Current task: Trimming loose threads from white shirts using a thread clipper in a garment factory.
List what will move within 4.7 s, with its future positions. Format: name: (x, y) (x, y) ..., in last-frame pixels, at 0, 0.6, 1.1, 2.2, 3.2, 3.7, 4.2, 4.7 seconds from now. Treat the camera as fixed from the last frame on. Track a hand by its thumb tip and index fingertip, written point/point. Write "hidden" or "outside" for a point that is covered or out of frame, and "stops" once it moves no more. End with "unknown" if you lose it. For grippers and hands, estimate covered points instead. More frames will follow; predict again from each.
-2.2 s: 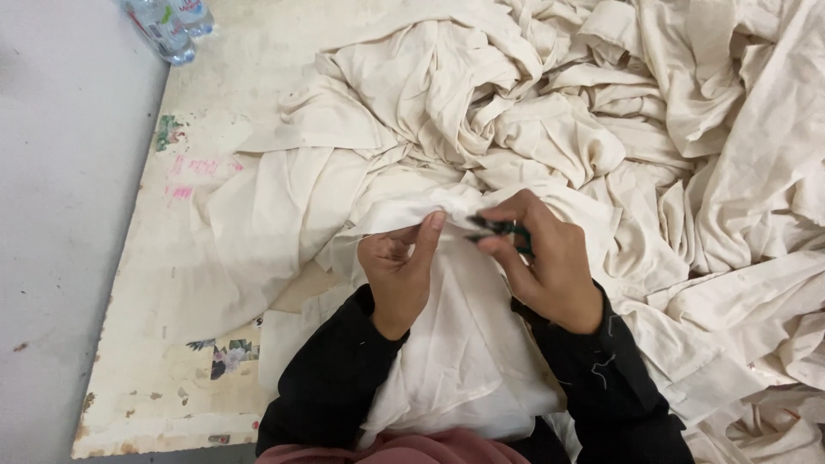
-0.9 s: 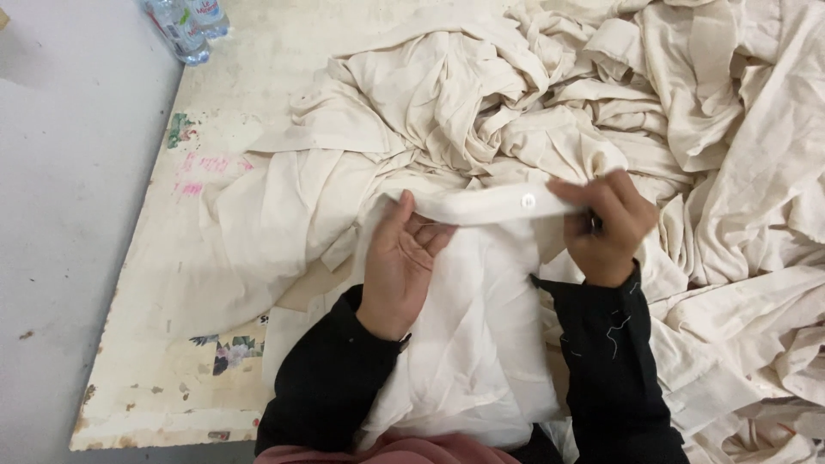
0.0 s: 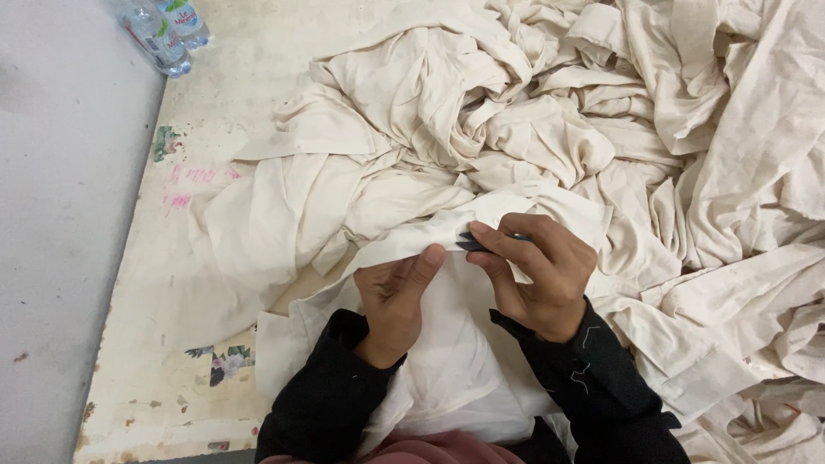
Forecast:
black and teal thread clipper: (487, 241) (487, 237) (495, 246) (491, 247) (512, 231) (601, 197) (486, 242) (582, 201)
left hand: (443, 243)/(441, 219) (457, 252)/(437, 220) (452, 255)/(436, 227) (442, 249)/(437, 232) (382, 199)/(402, 229) (351, 178)/(357, 210) (458, 241)/(456, 237) (415, 257)/(405, 239)
right hand: (474, 242)/(472, 223) (473, 238)/(471, 222) (469, 246)/(475, 219) (471, 246)/(478, 232) (479, 257)/(478, 241) (561, 211)/(558, 173) (469, 246)/(457, 206) (531, 207)/(536, 195)

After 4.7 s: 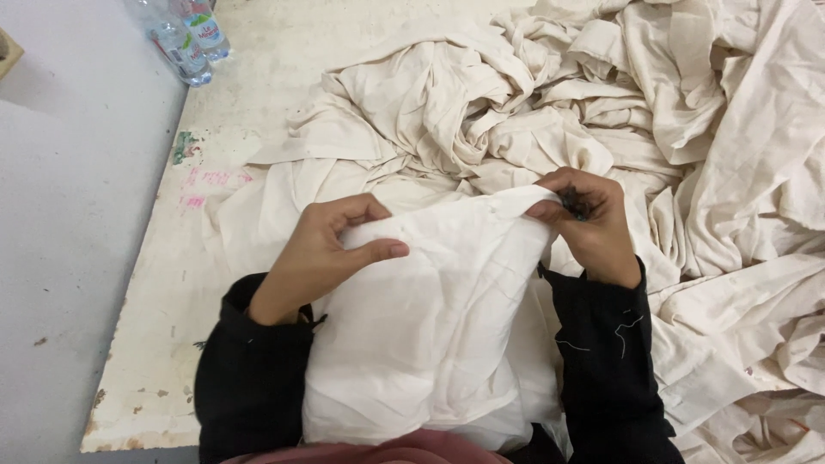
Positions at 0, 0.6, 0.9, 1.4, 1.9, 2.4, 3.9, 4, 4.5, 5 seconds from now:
white button-up shirt: (432, 322) (438, 328) (435, 327) (439, 338) (438, 341) (435, 350) (429, 345) (429, 346) (436, 341) (426, 330)
black and teal thread clipper: (572, 202) (531, 241) (516, 232) (500, 266) (537, 235) (530, 290) (447, 253) (448, 248) (487, 247) (556, 210)
left hand: (409, 249)/(401, 233) (446, 240)/(456, 248) (437, 244)/(443, 275) (452, 260)/(451, 267) (455, 261)/(456, 269) (435, 283)/(427, 303) (387, 235)/(398, 269) (387, 235)/(399, 268) (417, 231)/(422, 241) (407, 257)/(402, 263)
right hand: (524, 208)/(529, 197) (470, 235)/(473, 223) (465, 220)/(458, 224) (456, 250)/(463, 258) (505, 220)/(485, 238) (505, 252)/(490, 265) (437, 259)/(437, 240) (438, 254)/(437, 237) (448, 242)/(455, 232) (521, 211)/(531, 239)

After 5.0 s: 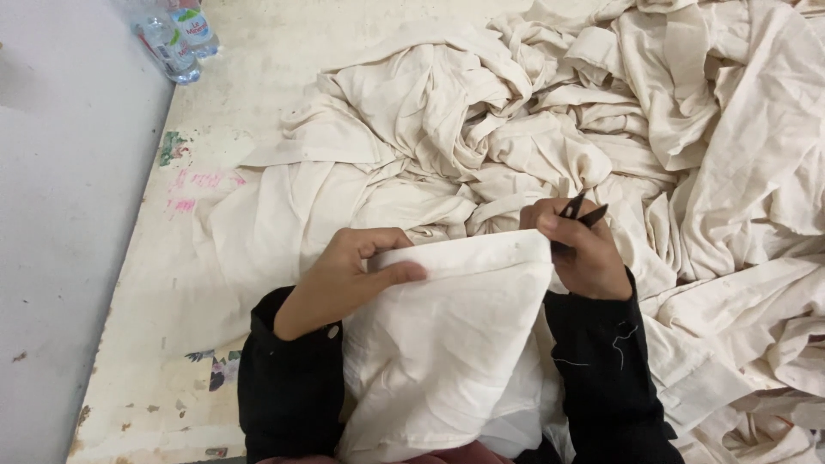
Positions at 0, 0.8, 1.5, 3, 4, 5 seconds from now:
white button-up shirt: (445, 342) (454, 332) (453, 343) (457, 341) (462, 354) (466, 356)
black and teal thread clipper: (575, 219) (570, 188) (541, 254) (542, 264) (551, 262) (502, 251)
left hand: (425, 267)/(418, 273) (433, 252)/(447, 252) (452, 249)/(473, 250) (424, 257)/(420, 280) (449, 257)/(442, 277) (454, 266)/(440, 287)
right hand: (539, 220)/(548, 248) (536, 176)/(534, 166) (481, 252)/(475, 247) (533, 235)/(530, 243) (503, 254)/(496, 253) (483, 285)/(485, 215)

